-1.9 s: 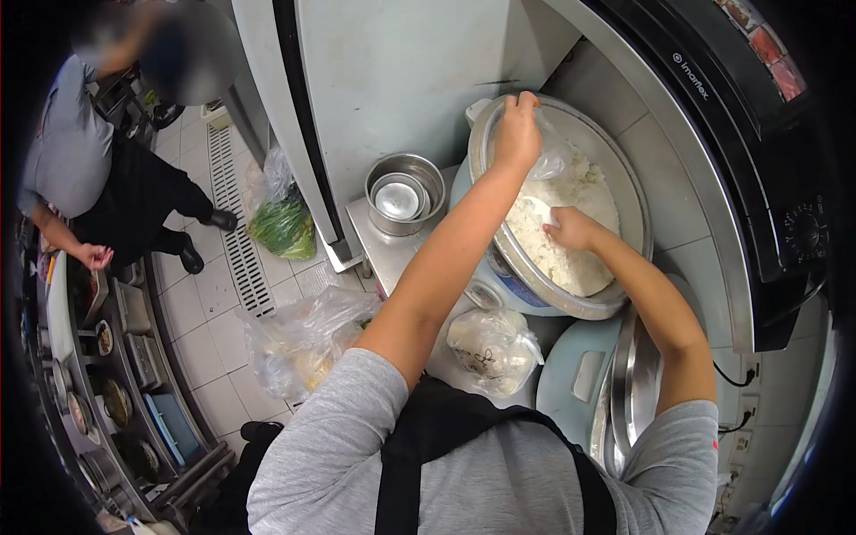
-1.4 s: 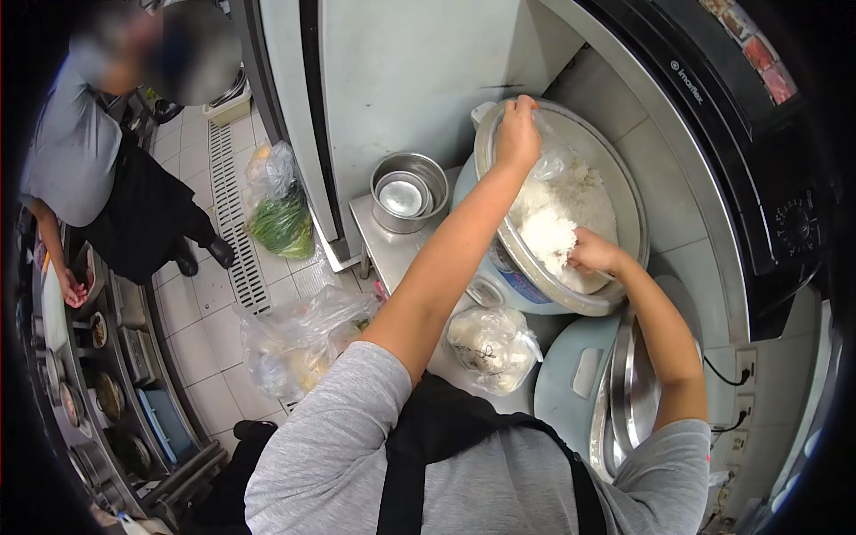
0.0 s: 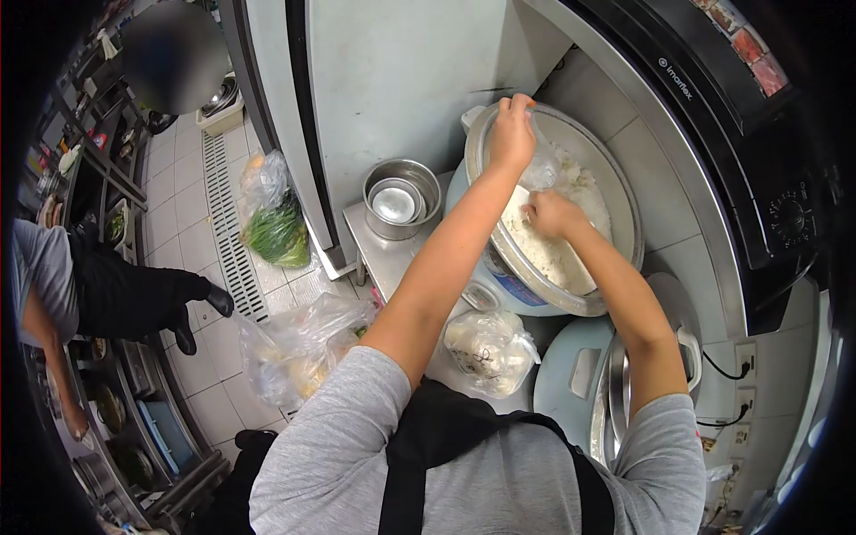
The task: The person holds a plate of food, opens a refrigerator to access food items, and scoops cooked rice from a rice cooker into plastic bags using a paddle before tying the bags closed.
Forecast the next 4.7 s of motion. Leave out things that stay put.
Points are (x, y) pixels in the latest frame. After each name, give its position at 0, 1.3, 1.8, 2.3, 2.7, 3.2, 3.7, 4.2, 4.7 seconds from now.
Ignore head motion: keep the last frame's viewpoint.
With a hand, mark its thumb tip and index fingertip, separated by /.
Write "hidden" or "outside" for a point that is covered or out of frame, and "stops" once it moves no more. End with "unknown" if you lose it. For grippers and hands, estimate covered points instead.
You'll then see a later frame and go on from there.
clear plastic bag of rice: (539, 160) (537, 159) (540, 156) (541, 151) (563, 148) (589, 186) (568, 194) (541, 166) (420, 216)
white plastic rice paddle: (522, 202) (578, 155) (560, 126) (580, 115) (600, 177) (644, 211) (629, 221) (609, 257) (708, 442)
left hand: (528, 111)/(529, 101) (523, 111)/(523, 100) (515, 107)/(516, 95) (521, 107)/(521, 97) (554, 83)/(542, 72) (602, 65)/(582, 50) (607, 20)/(594, 7) outside outside
right hand: (528, 205)/(538, 205) (583, 165)/(594, 176) (559, 138)/(568, 145) (555, 127)/(565, 136) (598, 154)/(591, 148) (658, 188)/(651, 178) (629, 194)/(618, 187) (585, 244)/(577, 247) (595, 533)/(642, 415)

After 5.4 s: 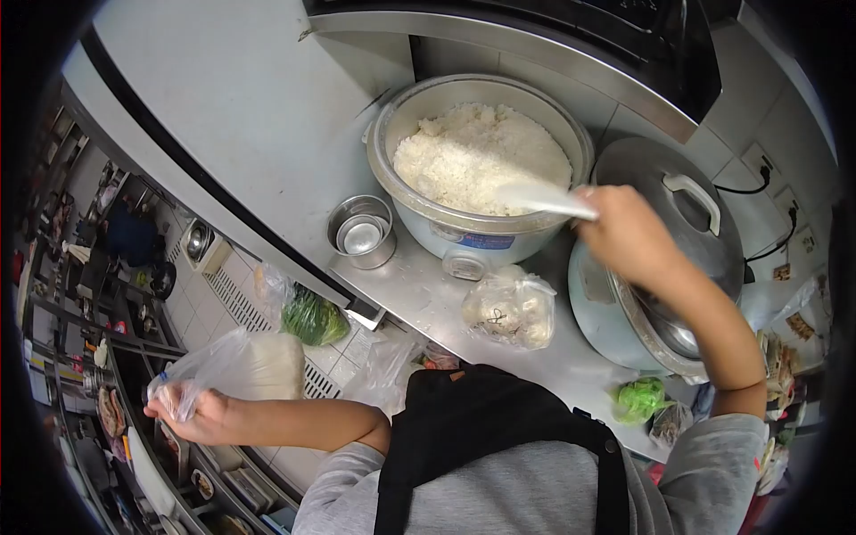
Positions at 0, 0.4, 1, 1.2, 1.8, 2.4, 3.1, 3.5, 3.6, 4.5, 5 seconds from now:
clear plastic bag of rice: (254, 369) (256, 406) (262, 443) (271, 465) (273, 480) (323, 340) (663, 495) outside outside outside (754, 508)
white plastic rice paddle: (555, 202) (675, 185) (493, 98) (451, 102) (354, 231) (360, 228) hidden hidden hidden hidden hidden
steel rice cooker lid: (675, 221) (660, 229) (498, 146) (467, 148) (488, 145) stops
left hand: (150, 402)/(151, 404) (177, 452)/(179, 456) (204, 496)/(206, 504) (218, 515)/(221, 522) (221, 516)/(220, 519) (241, 356)/(232, 333) (657, 494)/(688, 450) outside outside (695, 533)/(718, 519) unknown
right hand: (595, 219)/(584, 210) (699, 195)/(688, 170) (517, 82)/(501, 66) (476, 87)/(463, 77) (364, 243)/(378, 211) (381, 365)/(339, 287) (662, 486)/(665, 489) outside outside outside (747, 516)/(745, 514)

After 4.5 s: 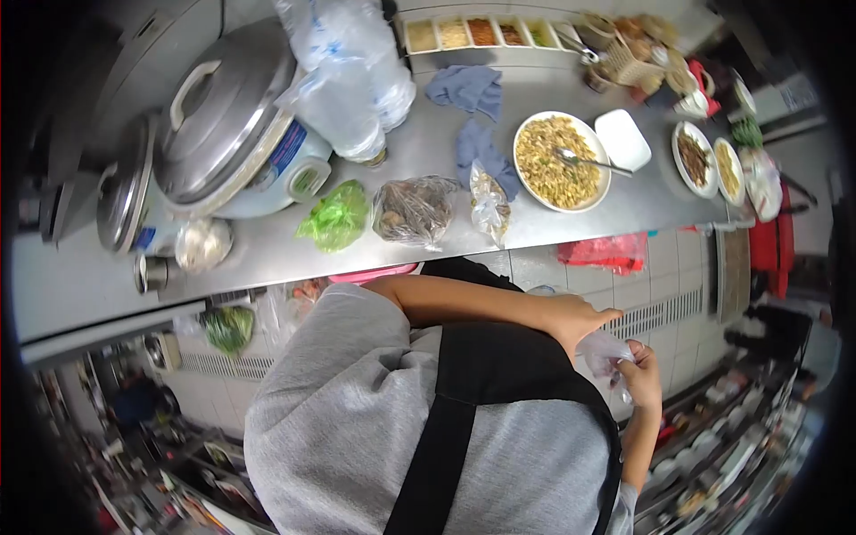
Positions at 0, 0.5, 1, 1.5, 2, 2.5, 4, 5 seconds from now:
clear plastic bag of rice: (605, 358) (694, 261) (658, 255) (516, 219) (500, 194) (501, 190) (501, 201) (510, 246)
left hand: (581, 343)/(623, 305) (715, 213)/(733, 179) (680, 259)/(686, 217) (519, 214)/(500, 197) (488, 218)/(464, 214) (508, 203)/(474, 194) (513, 199)/(483, 178) (498, 224)/(475, 206)
right hand: (617, 359)/(615, 354) (692, 289)/(688, 283) (677, 228)/(673, 222) (557, 211)/(536, 208) (494, 244)/(510, 196) (514, 205)/(533, 177) (522, 206)/(526, 196) (512, 233)/(514, 221)

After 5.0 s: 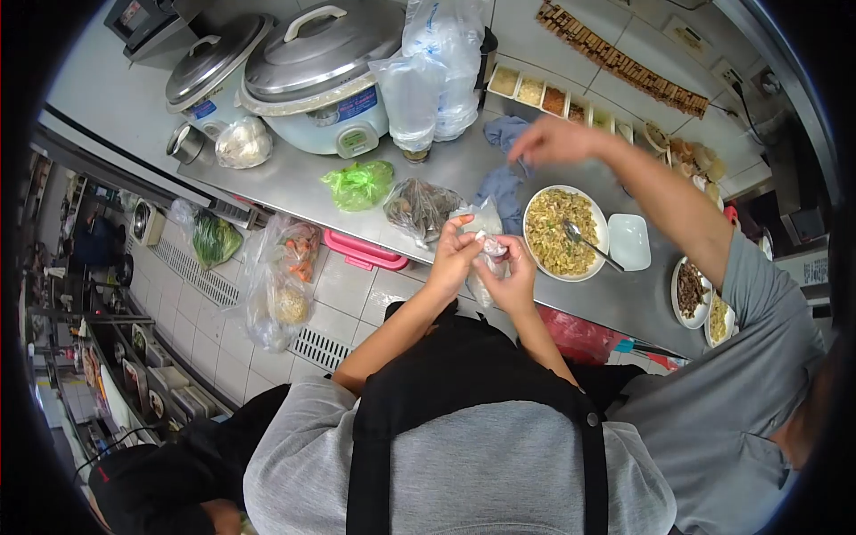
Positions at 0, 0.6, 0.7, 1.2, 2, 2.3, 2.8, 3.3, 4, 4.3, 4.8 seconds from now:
clear plastic bag of rice: (486, 272) (480, 280) (484, 268) (478, 175) (479, 167) (479, 167) (479, 167) (479, 167) (476, 168) (476, 191) (464, 192)
left hand: (482, 235)/(471, 214) (484, 239)/(481, 219) (486, 221)/(483, 202) (379, 117)/(368, 99) (383, 190)/(377, 177) (423, 189)/(419, 177) unknown
right hand: (490, 249)/(495, 238) (496, 219)/(496, 217) (510, 185)/(510, 183) (504, 157)/(503, 157) (500, 206)/(498, 205) (491, 222)/(491, 222) (512, 227)/(505, 231) (495, 230)/(500, 219) (503, 244)/(508, 222) (498, 190)/(498, 185) (472, 167)/(474, 161)

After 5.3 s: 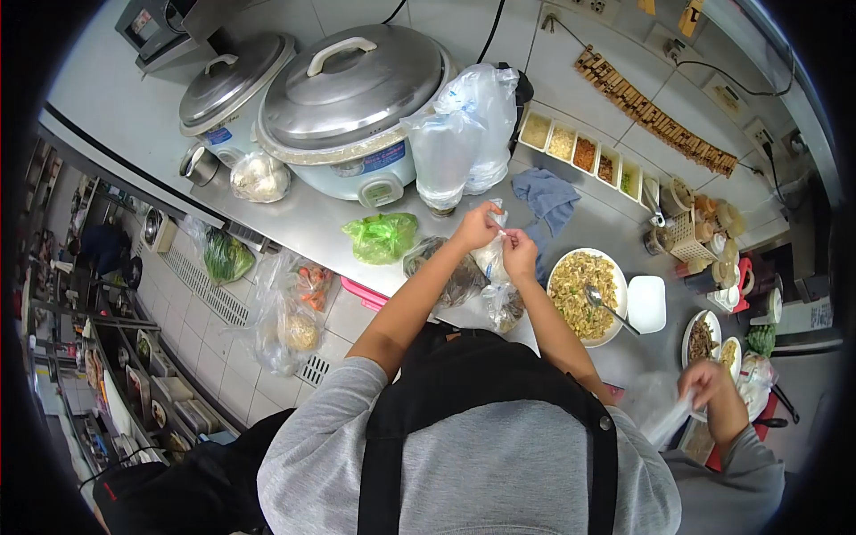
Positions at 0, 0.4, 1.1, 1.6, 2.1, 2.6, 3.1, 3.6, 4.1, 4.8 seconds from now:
clear plastic bag of rice: (492, 257) (494, 258) (485, 253) (492, 266) (490, 265) (490, 266) (493, 272) stops
left hand: (496, 228)/(498, 211) (495, 227)/(490, 211) (496, 228)/(490, 213) (499, 228)/(494, 212) (497, 232)/(494, 214) (502, 241)/(502, 221) (500, 242)/(499, 224) (501, 247)/(501, 228) stops
right hand: (506, 233)/(506, 229) (502, 231)/(502, 225) (505, 287)/(493, 275) (496, 231)/(497, 218) (500, 236)/(503, 235) (502, 242)/(508, 240) (505, 246)/(510, 242) (507, 256)/(510, 254) (507, 248)/(510, 247) (506, 259)/(510, 263)

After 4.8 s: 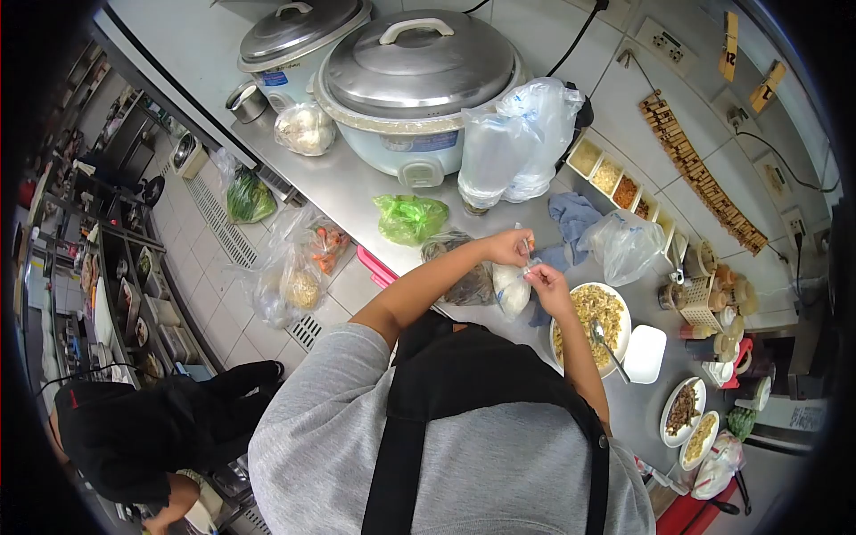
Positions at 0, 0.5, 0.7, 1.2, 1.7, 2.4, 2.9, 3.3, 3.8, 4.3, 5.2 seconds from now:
clear plastic bag of rice: (511, 286) (513, 286) (532, 285) (473, 314) (257, 355) (194, 210) (214, 144) (230, 124) (233, 114) stops
steel rice cooker lid: (300, 25) (300, 25) (300, 25) (300, 25) (300, 25) (300, 25) (300, 25) (300, 25) (276, 31) (262, 26) (206, 50)
left hand: (524, 263)/(531, 247) (526, 256)/(531, 238) (533, 267)/(535, 221) (424, 265)/(400, 234) (241, 302)/(232, 276) (167, 182)/(161, 179) (207, 120)/(198, 112) (215, 111)/(212, 108) (215, 112)/(217, 115) stops
right hand: (526, 272)/(529, 278) (545, 262)/(539, 268) (568, 241)/(559, 245) (504, 264)/(494, 266) (266, 297)/(268, 302) (215, 168)/(212, 170) (210, 103)/(209, 108) (231, 109)/(229, 104) (261, 19)/(272, 6) outside (284, 20)/(288, 18)

